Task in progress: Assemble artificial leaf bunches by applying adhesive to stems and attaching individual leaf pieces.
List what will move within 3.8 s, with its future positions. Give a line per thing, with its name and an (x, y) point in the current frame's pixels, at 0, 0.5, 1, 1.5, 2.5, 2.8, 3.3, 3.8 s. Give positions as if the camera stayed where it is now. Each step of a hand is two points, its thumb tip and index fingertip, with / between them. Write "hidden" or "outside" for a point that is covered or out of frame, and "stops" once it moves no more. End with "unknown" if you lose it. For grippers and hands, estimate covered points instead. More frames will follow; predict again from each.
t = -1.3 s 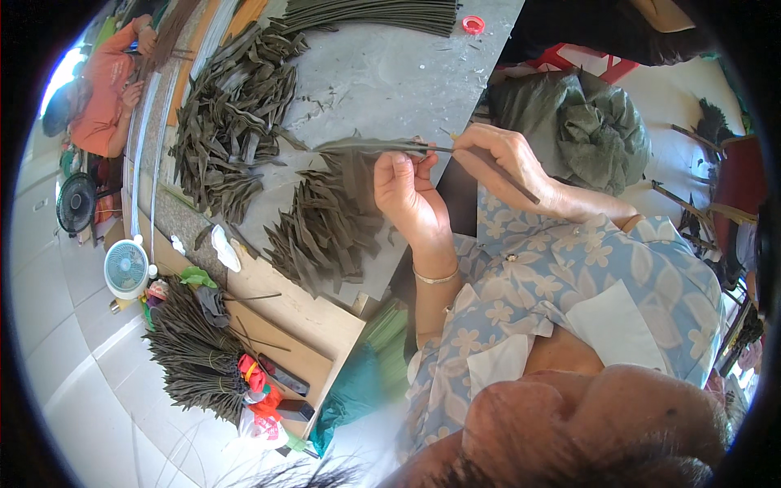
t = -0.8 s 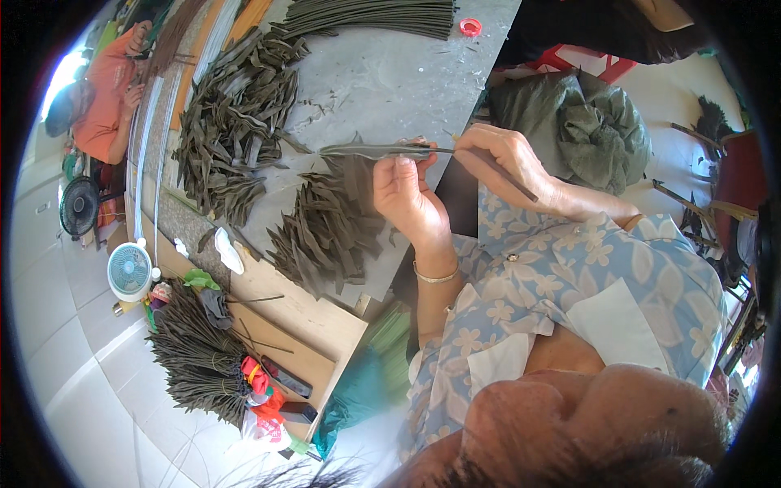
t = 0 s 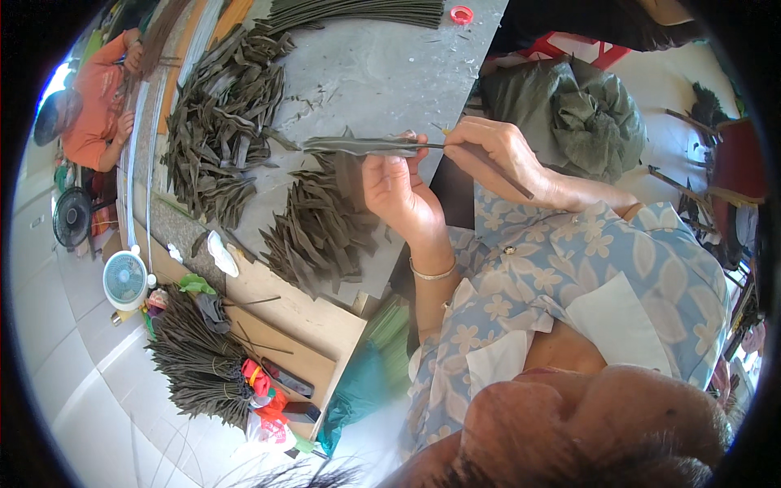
green stem with artificial leaves: (395, 145) (406, 143) (410, 142) (401, 141) (403, 131) (406, 146) (416, 149) (408, 149)
brown glue applicator stick: (492, 163) (490, 167) (495, 166) (492, 156) (486, 162) (536, 71) (527, 16) (538, 45)
left hand: (389, 152)/(394, 143) (411, 150)/(415, 145) (418, 150)/(416, 138) (411, 148)/(415, 142) (415, 138)/(423, 145) (410, 150)/(417, 153) (421, 154)/(429, 154) (409, 157)/(417, 155)
right hand: (454, 153)/(454, 147) (457, 151)/(457, 145) (462, 148)/(462, 142) (455, 157)/(453, 158) (466, 150)/(456, 139) (508, 66)/(488, 66) (503, 7)/(489, 19) (508, 39)/(483, 58)

